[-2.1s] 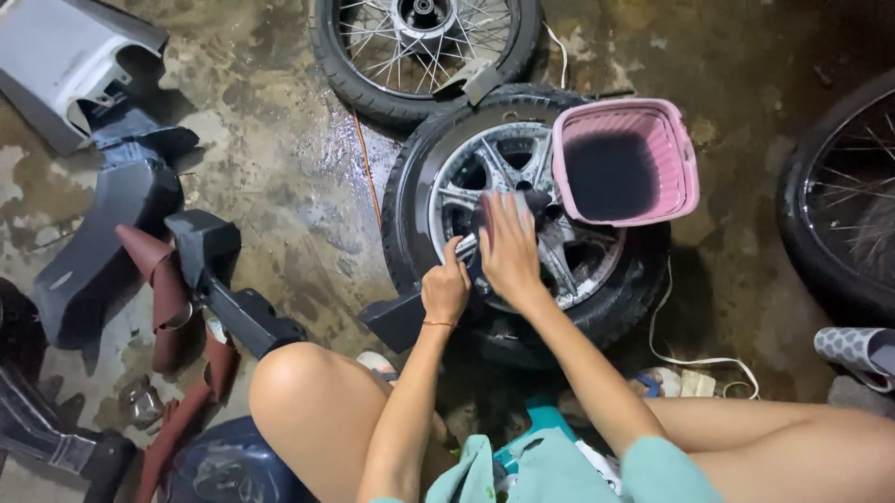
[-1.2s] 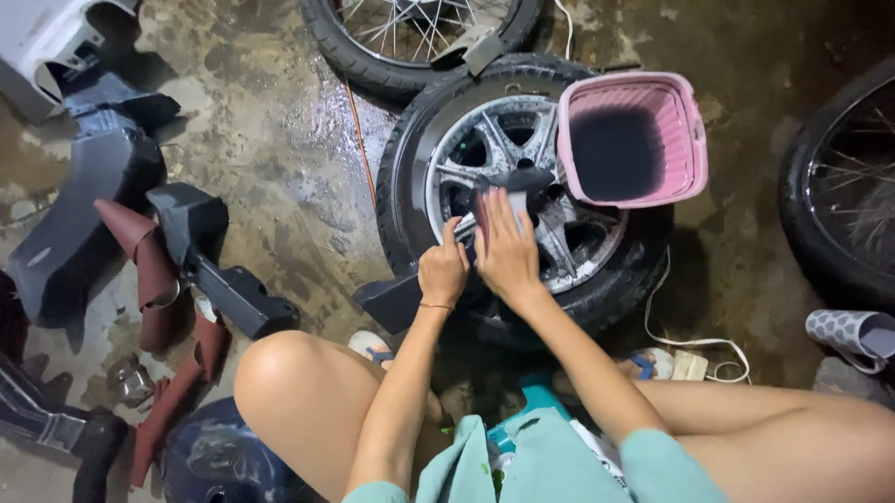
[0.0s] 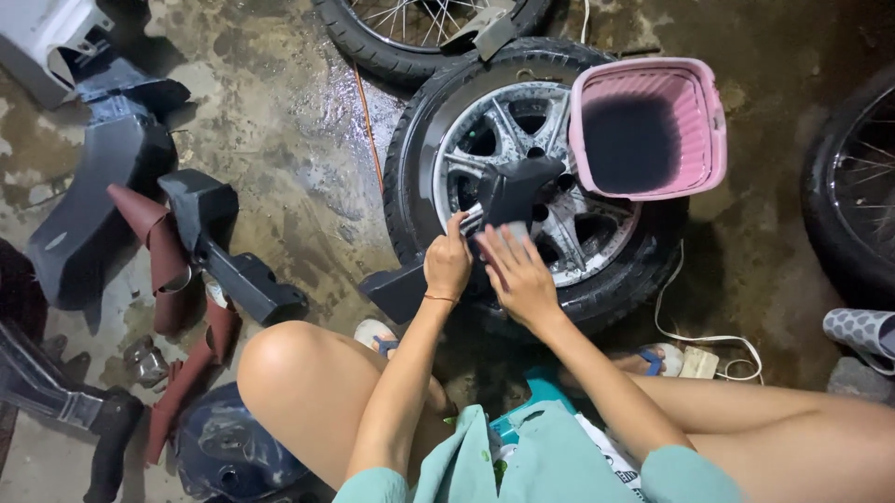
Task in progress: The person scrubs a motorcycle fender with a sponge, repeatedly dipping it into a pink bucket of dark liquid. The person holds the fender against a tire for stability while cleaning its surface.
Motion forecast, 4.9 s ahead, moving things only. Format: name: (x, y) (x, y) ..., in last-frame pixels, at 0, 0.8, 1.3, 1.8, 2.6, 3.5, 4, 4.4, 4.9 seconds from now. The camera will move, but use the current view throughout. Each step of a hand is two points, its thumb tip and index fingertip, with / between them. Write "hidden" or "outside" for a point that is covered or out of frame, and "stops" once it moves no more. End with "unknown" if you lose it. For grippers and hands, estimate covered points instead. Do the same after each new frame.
reddish-brown scrubbing sponge: (506, 240) (537, 204) (660, 151) (639, 159) (572, 169) (488, 238) (484, 221) stops
left hand: (457, 234)/(463, 212) (458, 233)/(461, 210) (459, 230)/(460, 209) (462, 228)/(463, 206) (461, 219)/(445, 198) (460, 218)/(453, 227) (451, 221)/(443, 206) stops
right hand: (485, 267)/(478, 236) (511, 220)/(524, 179) (646, 143)/(656, 161) (623, 157)/(636, 168) (556, 188)/(563, 174) (472, 262)/(473, 227) (471, 238)/(469, 210) stops

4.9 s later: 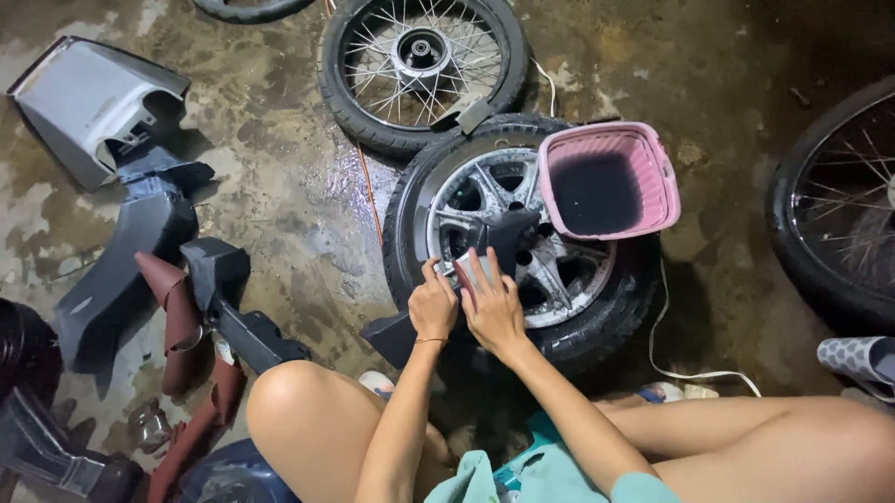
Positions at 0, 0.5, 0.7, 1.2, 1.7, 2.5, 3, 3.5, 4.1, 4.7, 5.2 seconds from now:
reddish-brown scrubbing sponge: (474, 272) (473, 275) (468, 259) (464, 265) (466, 258) (478, 254) (502, 230) (500, 268) (490, 252) (495, 267) (498, 301)
right hand: (462, 289)/(459, 264) (463, 292)/(464, 276) (453, 271)/(452, 254) (448, 275)/(453, 262) (448, 271)/(455, 260) (464, 270)/(465, 246) (457, 248)/(493, 211) (455, 299)/(490, 248) (459, 273)/(474, 236) (471, 279)/(477, 247) (484, 310)/(496, 276)

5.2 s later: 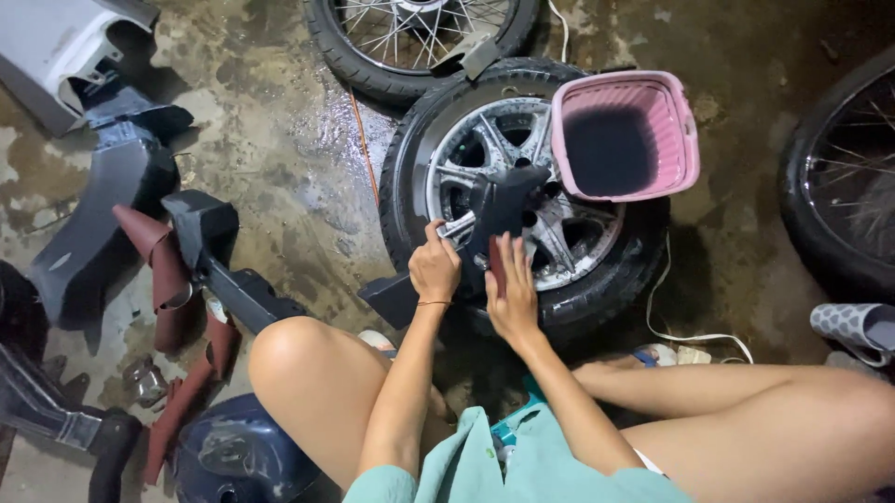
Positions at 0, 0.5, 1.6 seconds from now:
black plastic motorcycle fender: (474, 251) (475, 252) (488, 216)
reddish-brown scrubbing sponge: (502, 263) (553, 282) (578, 159)
left hand: (442, 241)/(440, 222) (443, 233)/(437, 220) (472, 205)/(476, 208)
right hand: (487, 271)/(501, 237) (542, 288)/(553, 261) (562, 181)/(581, 163)

